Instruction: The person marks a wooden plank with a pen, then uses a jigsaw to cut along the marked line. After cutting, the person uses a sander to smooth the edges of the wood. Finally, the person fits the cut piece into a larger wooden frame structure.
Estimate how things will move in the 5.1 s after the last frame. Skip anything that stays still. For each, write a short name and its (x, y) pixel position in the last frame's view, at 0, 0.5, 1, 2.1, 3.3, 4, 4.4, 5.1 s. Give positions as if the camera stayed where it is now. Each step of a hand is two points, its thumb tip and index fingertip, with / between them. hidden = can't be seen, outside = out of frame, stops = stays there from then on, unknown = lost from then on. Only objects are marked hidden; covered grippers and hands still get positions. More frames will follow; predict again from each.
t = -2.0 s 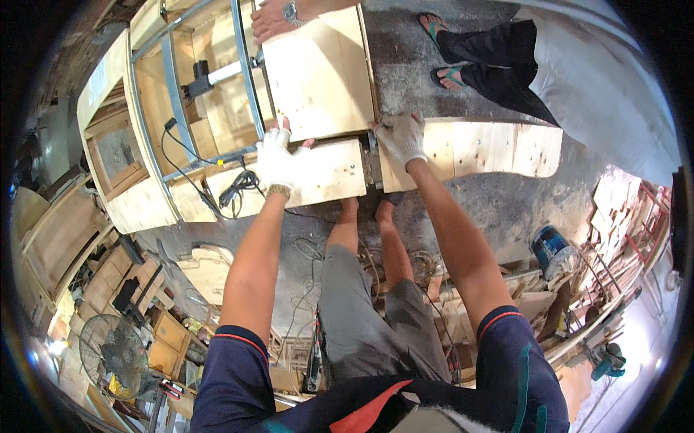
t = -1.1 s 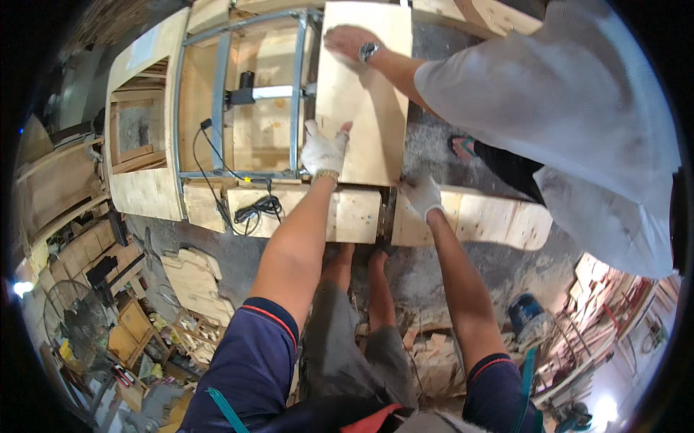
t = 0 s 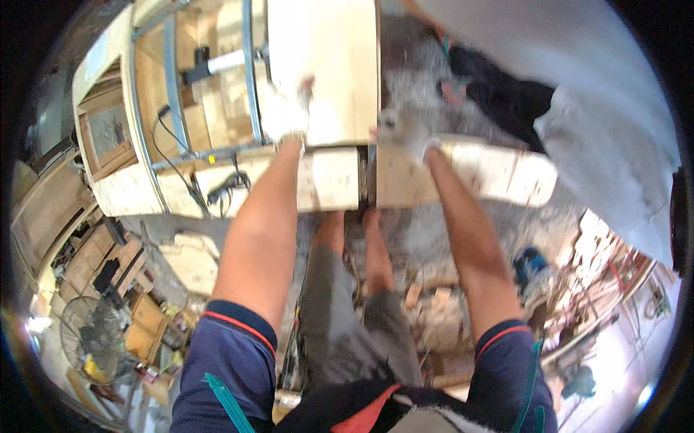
rectangular plywood panel: (323, 60) (328, 43) (326, 43) (324, 44) (321, 51) (315, 40) (320, 35) (323, 42)
left hand: (316, 81)/(269, 87) (319, 84)/(277, 91) (318, 84)/(276, 93) (315, 88)/(278, 93) (370, 78)/(324, 48) (378, 98)/(349, 58) (389, 104)/(358, 60) (391, 108)/(362, 62)
right hand: (370, 131)/(382, 131) (374, 136)/(382, 137) (373, 138)/(381, 141) (375, 142)/(381, 142) (365, 135)/(372, 128) (400, 36)/(399, 29) outside outside

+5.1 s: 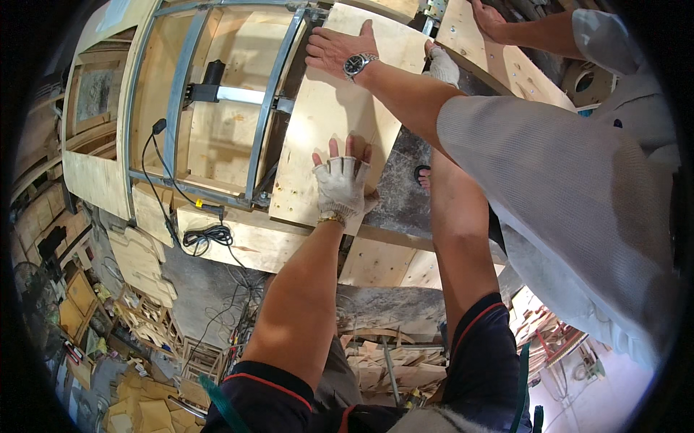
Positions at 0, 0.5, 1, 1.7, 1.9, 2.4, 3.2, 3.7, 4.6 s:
rectangular plywood panel: (342, 114) (343, 113) (335, 150) (307, 172) (324, 167) (315, 174) (347, 124) stops
left hand: (376, 198)/(368, 147) (378, 199)/(370, 148) (381, 187)/(370, 141) (364, 174)/(354, 127) (374, 176)/(370, 131) (372, 176)/(364, 128) (296, 305)/(292, 270) (200, 289)/(189, 272) (352, 295)/(365, 289)
right hand: (356, 31)/(329, 21) (346, 41)/(334, 20) (426, 144)/(431, 145) (394, 161)/(385, 153) (391, 164)/(390, 158) (395, 170)/(393, 166) (346, 394)/(351, 394) (346, 362)/(349, 359) (354, 410)/(351, 404)

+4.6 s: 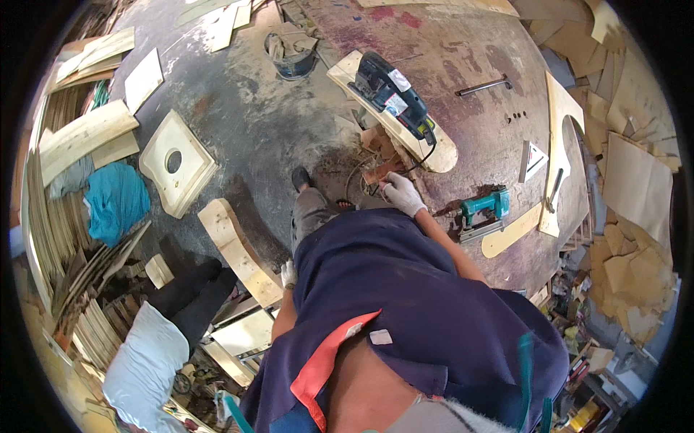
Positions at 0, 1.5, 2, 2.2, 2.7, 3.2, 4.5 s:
dark blue jigsaw: (390, 95) (381, 103) (379, 99) (376, 95) (374, 92) (373, 88) (356, 75)
wooden plank with rounded end: (393, 115) (371, 100) (367, 95) (367, 93) (366, 90) (372, 96) (381, 114)
left hand: (295, 262)/(288, 253) (369, 77)/(376, 59) (369, 77)/(377, 58) (369, 77)/(377, 58) (377, 118)/(358, 118) (353, 112)/(375, 107) (384, 124)/(384, 128)
right hand: (378, 182)/(380, 183) (387, 105)/(391, 101) (386, 103)/(388, 97) (383, 100)/(386, 94) (382, 98)/(385, 93) (380, 95)/(385, 90) (367, 86)/(371, 81)

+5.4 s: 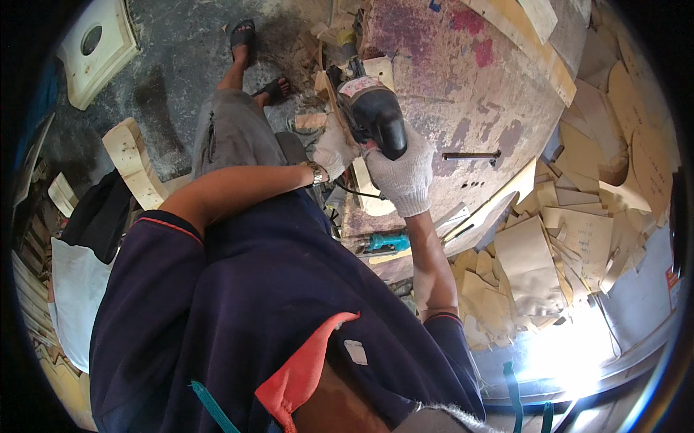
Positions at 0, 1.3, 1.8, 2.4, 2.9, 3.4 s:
dark blue jigsaw: (370, 109) (421, 205) (423, 202) (426, 220) stops
wooden plank with rounded end: (367, 135) (371, 124) (371, 124) (377, 137) (384, 117) (355, 98)
narrow wooden offcut strip: hidden (242, 64) (317, 40) (310, 259) (184, 155) (358, 325)
left hand: (365, 126)/(360, 111) (245, 53)/(201, 31) (314, 19)/outside (380, 231)/(397, 225) (357, 215)/(366, 208) (372, 156)/(393, 138)
right hand: (370, 147)/(379, 135) (431, 217)/(431, 210) (418, 200)/(419, 191) (292, 239)/(280, 240) (184, 139)/(173, 134) (345, 323)/(332, 329)

